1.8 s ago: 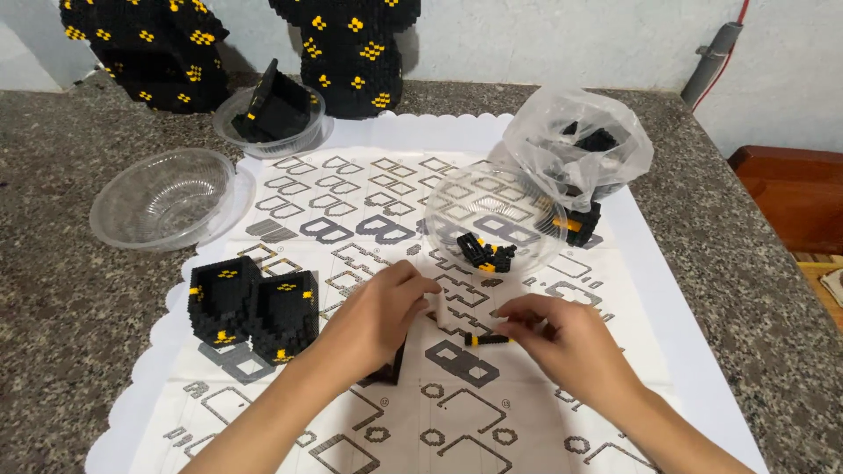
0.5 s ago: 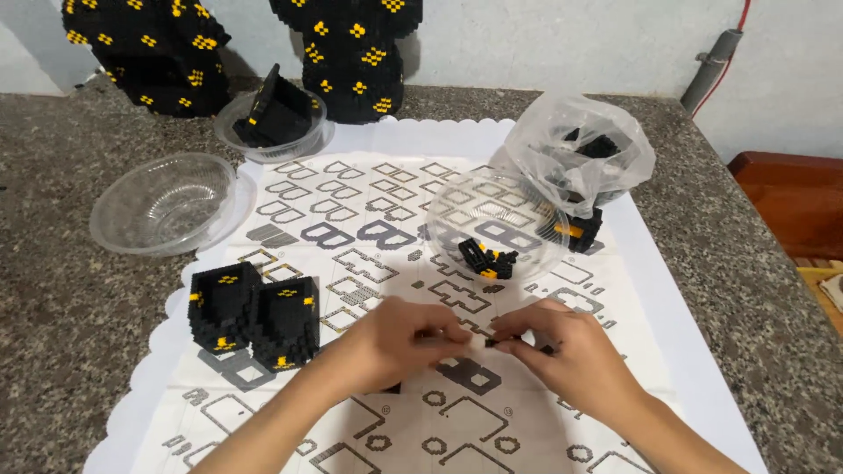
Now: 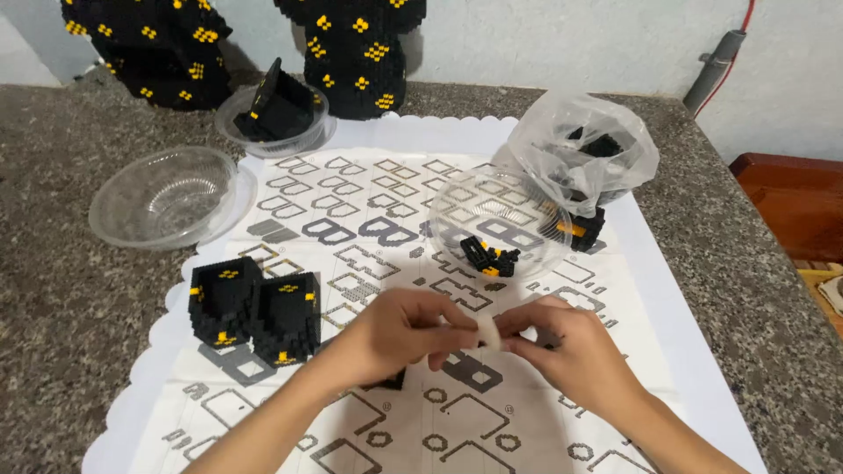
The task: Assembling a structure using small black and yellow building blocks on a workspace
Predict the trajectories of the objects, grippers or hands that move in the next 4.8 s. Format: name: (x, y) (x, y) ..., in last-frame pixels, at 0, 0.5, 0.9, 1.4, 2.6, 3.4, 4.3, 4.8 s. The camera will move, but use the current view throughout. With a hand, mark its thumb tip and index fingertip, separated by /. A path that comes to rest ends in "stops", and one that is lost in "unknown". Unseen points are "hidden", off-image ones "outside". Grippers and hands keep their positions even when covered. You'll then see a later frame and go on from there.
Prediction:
white brick separator tool: (489, 332) (481, 332) (484, 331) (481, 333) (464, 337) (483, 328) (485, 332) (503, 334)
thin black and yellow brick strip: (502, 342) (493, 346) (497, 347) (502, 345) (486, 343) (482, 343) (488, 346) (468, 293)
left hand: (474, 339)/(475, 343) (472, 339)/(471, 338) (475, 345)/(476, 340) (469, 339)/(476, 337) (456, 341)/(461, 348) (468, 334)/(480, 333) (476, 339)/(474, 338) (482, 336)/(497, 330)
right hand: (501, 343)/(490, 329) (503, 351)/(488, 321) (506, 353)/(490, 319) (504, 349)/(491, 323) (500, 348)/(489, 327) (495, 348)/(485, 328) (501, 355)/(491, 307) (507, 349)/(493, 302)

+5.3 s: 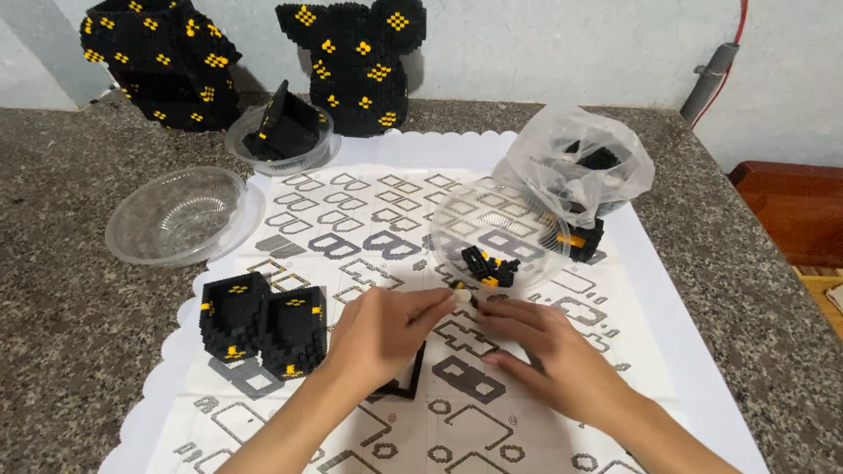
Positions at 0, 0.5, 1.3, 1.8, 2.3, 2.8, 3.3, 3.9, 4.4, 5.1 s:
white brick separator tool: (461, 299) (468, 297) (471, 299) (469, 353) (470, 346) (479, 357) (467, 321) hidden hidden hidden
thin black and yellow brick strip: (466, 292) (494, 381) (481, 372) (487, 367) (486, 366) (493, 365) (485, 362) (490, 332) stops
left hand: (450, 303)/(450, 304) (456, 309)/(462, 299) (460, 309)/(464, 303) (465, 353)/(464, 362) (457, 349)/(467, 358) (477, 364)/(478, 369) (456, 328)/(460, 314) (463, 342)/(469, 320) (467, 337)/(466, 338) (469, 327)/(467, 326)
right hand: (487, 359)/(475, 326) (515, 353)/(490, 365) (501, 371)/(494, 357) (505, 365)/(496, 343) (507, 363)/(497, 346) (505, 365)/(496, 345) (507, 360)/(497, 344) (521, 339)/(518, 327) (522, 339)/(521, 326) (530, 317)/(528, 300)

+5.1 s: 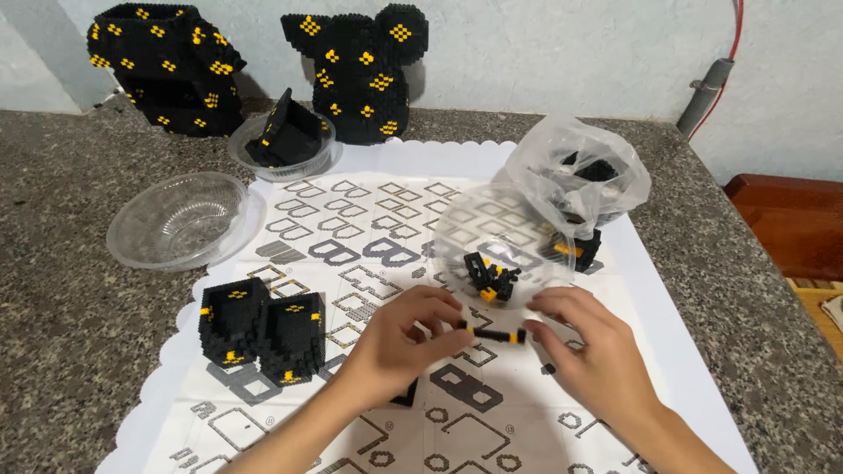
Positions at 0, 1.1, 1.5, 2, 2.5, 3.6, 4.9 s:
thin black and yellow brick strip: (494, 334) (482, 315) (489, 327) (494, 340) (495, 378) (490, 391) (490, 391)
clear plastic bowl with loose bricks: (504, 245) (537, 273) (535, 274) (549, 281) (543, 268) (544, 274) (544, 280)
black rectangular brick piece: (476, 270) (499, 289) (498, 297) (515, 293) (531, 294) (500, 341) (500, 376)
left hand: (469, 335)/(466, 333) (459, 317)/(453, 329) (465, 329)/(457, 334) (472, 339)/(462, 343) (479, 372)/(471, 367) (484, 348)/(494, 310) (483, 385)/(488, 364)
right hand: (529, 325)/(528, 309) (518, 342)/(518, 298) (522, 339)/(513, 310) (529, 346)/(506, 312) (542, 322)/(543, 308) (510, 377)/(509, 339) (517, 374)/(490, 377)

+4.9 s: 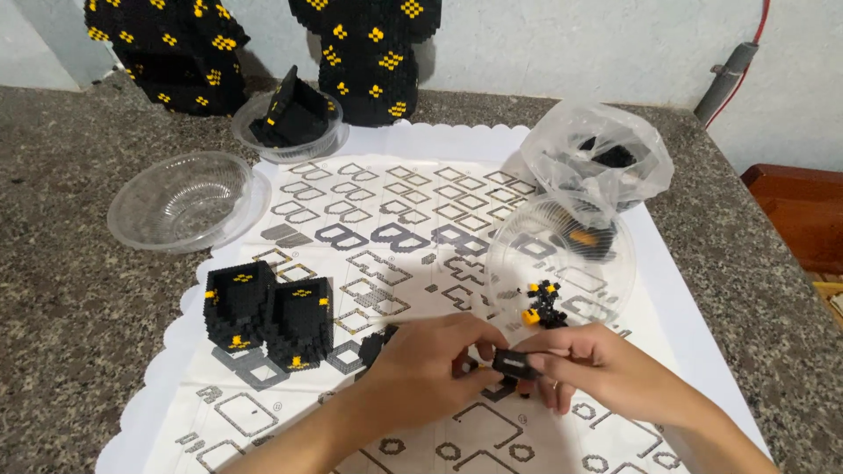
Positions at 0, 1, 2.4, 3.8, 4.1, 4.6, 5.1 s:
black rectangular brick piece: (514, 363) (509, 355) (502, 347) (503, 352) (503, 354) (507, 357) (496, 339)
left hand: (496, 372)/(501, 351) (492, 360)/(497, 341) (492, 354)/(515, 320) (502, 339)/(517, 307) (500, 337)/(517, 313) (505, 343)/(521, 324) (487, 326)/(504, 307)
right hand: (531, 362)/(502, 365) (528, 377)/(497, 354) (503, 381)/(507, 362) (515, 364)/(493, 321) (518, 368)/(501, 324) (528, 383)/(508, 325) (532, 351)/(507, 336)

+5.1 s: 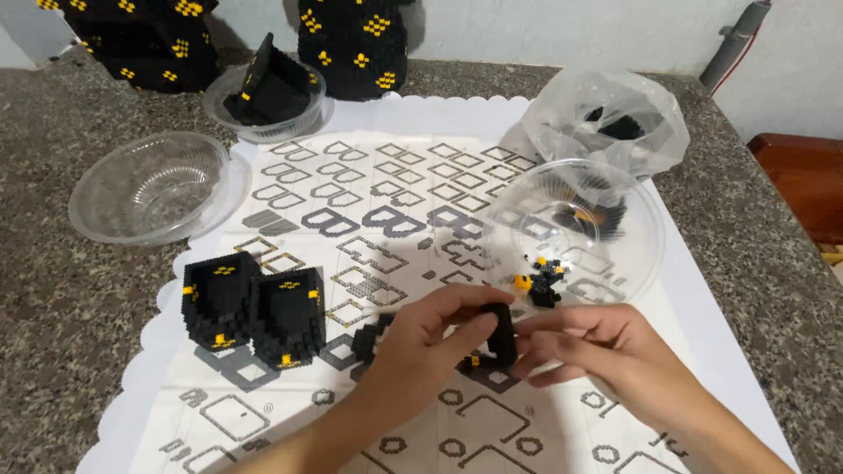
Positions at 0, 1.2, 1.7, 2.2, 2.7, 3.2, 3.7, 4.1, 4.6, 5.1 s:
black rectangular brick piece: (501, 333) (507, 333) (504, 329) (519, 327) (513, 335) (517, 335) (509, 337) (529, 329) (531, 329) (523, 337)
left hand: (491, 321)/(509, 299) (509, 343)/(513, 302) (499, 328)/(508, 294) (520, 353)/(525, 301) (513, 347)/(524, 302) (507, 341)/(519, 300) (518, 354)/(519, 301) (513, 348)/(520, 320) (518, 351)/(523, 329) (523, 361)/(517, 303)
right hand: (539, 344)/(511, 327) (523, 353)/(518, 325) (537, 352)/(516, 318) (548, 329)/(521, 287) (552, 332)/(518, 307) (551, 345)/(535, 305) (544, 332)/(522, 306) (559, 319)/(534, 294) (548, 327)/(528, 292) (541, 339)/(516, 290)

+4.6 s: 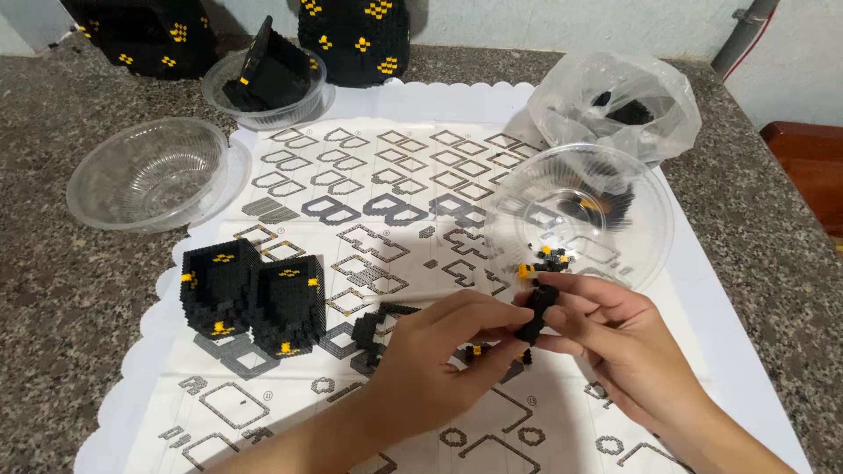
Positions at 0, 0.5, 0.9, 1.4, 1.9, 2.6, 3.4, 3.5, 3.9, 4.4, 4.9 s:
clear plastic bowl with loose bricks: (580, 221) (580, 221) (580, 221) (580, 227) (582, 235) (573, 229) (521, 212) stops
black rectangular brick piece: (536, 313) (528, 321) (608, 227) (571, 244) (540, 258) (540, 261) (501, 237) stops
tiny black brick: hidden hidden hidden hidden hidden hidden (524, 305) (521, 310) (506, 325) stops
left hand: (521, 339)/(527, 316) (526, 349)/(521, 290) (523, 348)/(532, 285) (523, 340)/(523, 287) (525, 341)/(522, 287) (519, 333)/(519, 284) (513, 313)/(527, 295) (507, 315)/(524, 299) (492, 334)/(507, 320) stops
right hand: (552, 316)/(532, 281) (546, 328)/(520, 278) (606, 254)/(603, 208) (592, 288)/(562, 266) (561, 298)/(549, 265) (579, 296)/(569, 274) (529, 323)/(518, 301) (528, 326)/(519, 307) (511, 332)/(505, 321) stops

